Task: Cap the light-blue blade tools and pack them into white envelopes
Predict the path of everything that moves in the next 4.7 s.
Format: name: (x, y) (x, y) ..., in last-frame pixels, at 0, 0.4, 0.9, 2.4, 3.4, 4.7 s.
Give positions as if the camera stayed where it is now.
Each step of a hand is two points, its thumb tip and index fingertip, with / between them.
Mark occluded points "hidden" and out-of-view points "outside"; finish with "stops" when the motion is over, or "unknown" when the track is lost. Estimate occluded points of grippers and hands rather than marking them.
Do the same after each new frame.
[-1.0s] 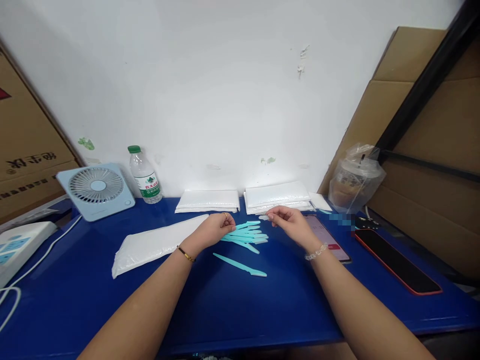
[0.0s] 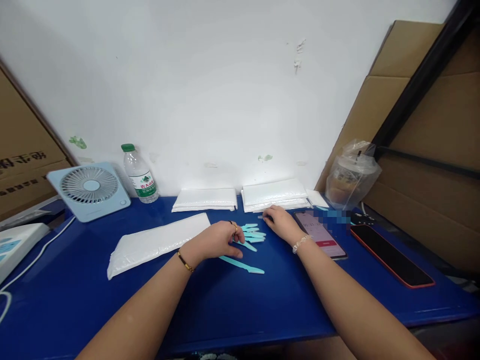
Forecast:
white padded envelope: (157, 243) (157, 243) (157, 243) (157, 243) (173, 228) (220, 232)
bunch of light-blue blade tools: (252, 235) (252, 235) (252, 235) (252, 219) (315, 242) (265, 311)
light-blue blade tool: (240, 264) (240, 234) (241, 224) hidden hidden hidden
left hand: (242, 255)/(243, 245) (242, 243)/(240, 245) (237, 227)/(234, 228) (261, 237)/(256, 235) (180, 198)/(188, 192) (228, 219)/(231, 218)
right hand: (266, 218)/(263, 218) (270, 214)/(268, 214) (264, 211)/(262, 217) (252, 236)/(248, 205) (289, 211)/(286, 231) (226, 278)/(222, 264)

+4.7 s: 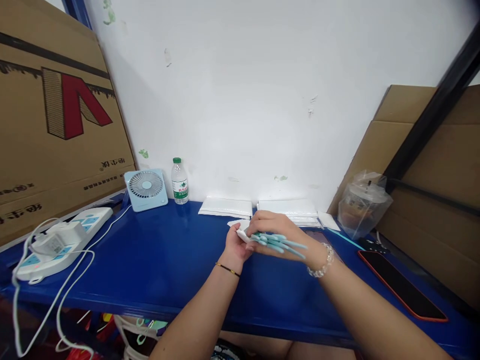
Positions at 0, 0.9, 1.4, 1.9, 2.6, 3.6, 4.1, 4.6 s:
white padded envelope: (241, 230) (246, 227) (253, 226) (276, 191) (287, 205) stops
white padded envelope: (226, 205) (226, 205) (226, 205) (226, 205) (225, 202) (249, 202) (239, 195) (245, 199)
right hand: (251, 248)/(247, 242) (257, 237)/(255, 219) (264, 225)/(260, 220) (303, 191)/(303, 196) (247, 213)/(244, 210) (267, 220)/(262, 223) (267, 217)/(266, 228) (265, 217)/(264, 230)

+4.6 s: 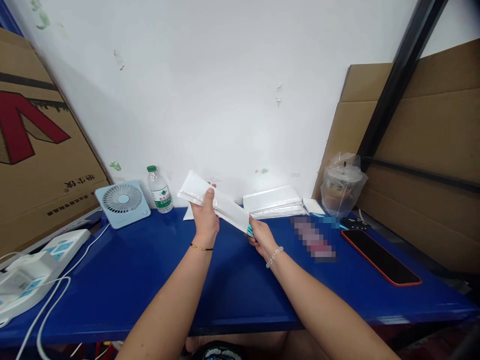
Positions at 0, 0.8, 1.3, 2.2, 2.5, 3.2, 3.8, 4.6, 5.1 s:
white padded envelope: (215, 202) (206, 210) (206, 218) (210, 198) (179, 191) (169, 242) stops
bunch of light-blue blade tools: (250, 230) (237, 239) (240, 241) (240, 241) (240, 241) (240, 241) (249, 252) (238, 251) (238, 251)
light-blue blade tool: hidden hidden hidden hidden (283, 270) (283, 270) (284, 262) (245, 231) (247, 233)
left hand: (212, 190)/(205, 183) (179, 198)/(186, 194) (180, 206)/(190, 202) (198, 190)/(203, 184) (168, 179)/(173, 175) (228, 232)/(223, 221) (248, 265)/(248, 254) (239, 231)/(239, 236) (236, 233)/(238, 237)
right hand: (247, 215)/(247, 227) (247, 225)/(250, 230) (252, 215)/(250, 213) (240, 231)/(236, 228) (247, 226)/(248, 230) (254, 225)/(253, 227) (306, 271)/(305, 273) (257, 227)/(257, 227) (259, 230)/(260, 230)

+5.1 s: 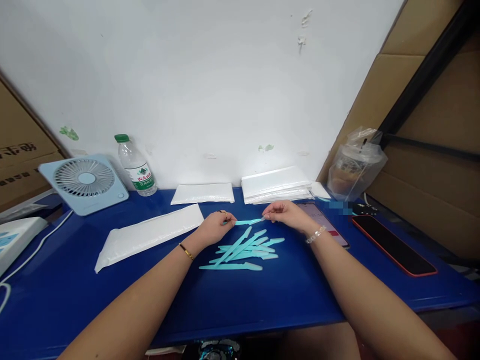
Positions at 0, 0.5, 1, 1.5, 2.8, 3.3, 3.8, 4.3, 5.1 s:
bunch of light-blue blade tools: (244, 250) (244, 250) (244, 250) (244, 250) (244, 250) (244, 250) (244, 250) (244, 234) (246, 232)
left hand: (235, 222)/(237, 225) (246, 240)/(240, 238) (242, 225)/(240, 227) (248, 241)/(243, 239) (242, 228)/(239, 235) (241, 233)/(240, 227) (240, 225)/(237, 230) (241, 233)/(243, 225) (243, 237)/(244, 228)
right hand: (264, 218)/(263, 217) (261, 219)/(258, 219) (263, 221)/(262, 222) (266, 236)/(266, 234) (272, 227)/(273, 227) (261, 242)/(263, 238) (268, 225)/(270, 225) (264, 252)/(266, 247) (269, 248)/(267, 241)

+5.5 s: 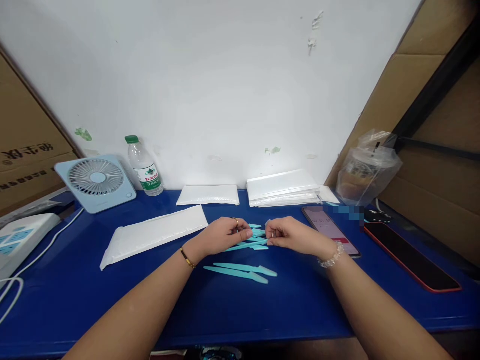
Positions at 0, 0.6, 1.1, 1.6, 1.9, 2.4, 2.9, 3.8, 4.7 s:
light-blue blade tool: (238, 274) (238, 274) (238, 274) (238, 274) (236, 294) (236, 263) stops
light-blue blade tool: hidden hidden hidden hidden hidden (248, 227) (245, 216) (246, 217) (244, 222)
small clear blade cap: hidden hidden hidden hidden hidden (269, 228) (272, 215) (272, 209) hidden
left hand: (252, 233)/(253, 234) (249, 244)/(249, 229) (251, 232)/(251, 230) (247, 243)/(248, 225) (248, 244)/(250, 234) (245, 226)/(242, 236) (238, 217)/(239, 221) (239, 217)/(241, 222) (242, 227)/(242, 221)
right hand: (270, 243)/(272, 243) (271, 236)/(271, 235) (271, 249)/(271, 249) (278, 225)/(277, 227) (263, 281)/(259, 272) (269, 229)/(269, 230) (277, 207)/(275, 211) (277, 208)/(278, 207) (272, 220)/(267, 220)

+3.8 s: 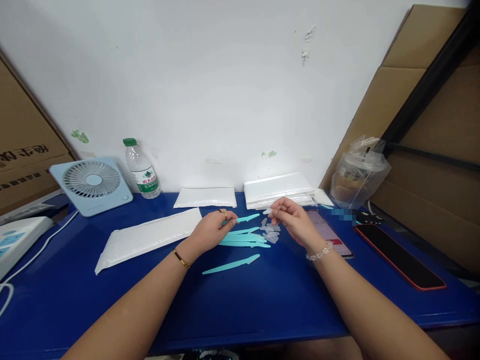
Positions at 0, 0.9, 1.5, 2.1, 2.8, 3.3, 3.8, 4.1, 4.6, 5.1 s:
left hand: (236, 220)/(238, 224) (239, 229)/(238, 223) (237, 227)/(234, 229) (235, 225)/(234, 224) (238, 228)/(235, 231) (239, 227)/(235, 230) (238, 226)/(235, 229) (240, 226)/(237, 229) (244, 244)/(243, 243) (246, 243)/(242, 244)
right hand: (273, 210)/(273, 209) (268, 222)/(263, 222) (270, 219)/(269, 220) (269, 221)/(267, 222) (270, 224)/(270, 224) (263, 226)/(264, 227) (263, 225)/(264, 226) (262, 225)/(260, 225) (270, 231)/(267, 230) (271, 220)/(268, 220)

